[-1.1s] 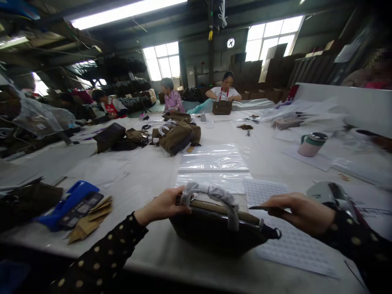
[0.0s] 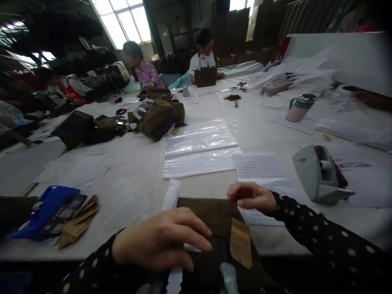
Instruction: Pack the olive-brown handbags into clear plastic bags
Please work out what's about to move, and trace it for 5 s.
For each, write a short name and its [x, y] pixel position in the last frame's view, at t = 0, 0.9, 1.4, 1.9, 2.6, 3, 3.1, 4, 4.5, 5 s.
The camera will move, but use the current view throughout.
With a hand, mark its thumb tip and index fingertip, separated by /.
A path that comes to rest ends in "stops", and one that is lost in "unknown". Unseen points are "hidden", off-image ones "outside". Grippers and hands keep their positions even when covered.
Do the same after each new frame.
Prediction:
olive-brown handbag with wrapped handles: [205, 241] [205, 241] [194, 224] [200, 212] [198, 199] stops
left hand: [192, 271]/[213, 255] [173, 190]/[177, 178] [166, 192]/[172, 192] [170, 218]/[160, 200] [181, 184]/[182, 174] [158, 157]/[160, 154] [161, 155]/[163, 153] [186, 144]/[185, 140] [228, 159]/[227, 165] [144, 170]/[134, 158]
right hand: [242, 207]/[232, 199] [229, 202]/[222, 192] [222, 195]/[222, 195] [219, 195]/[221, 173] [205, 197]/[199, 183] [199, 200]/[198, 182] stops

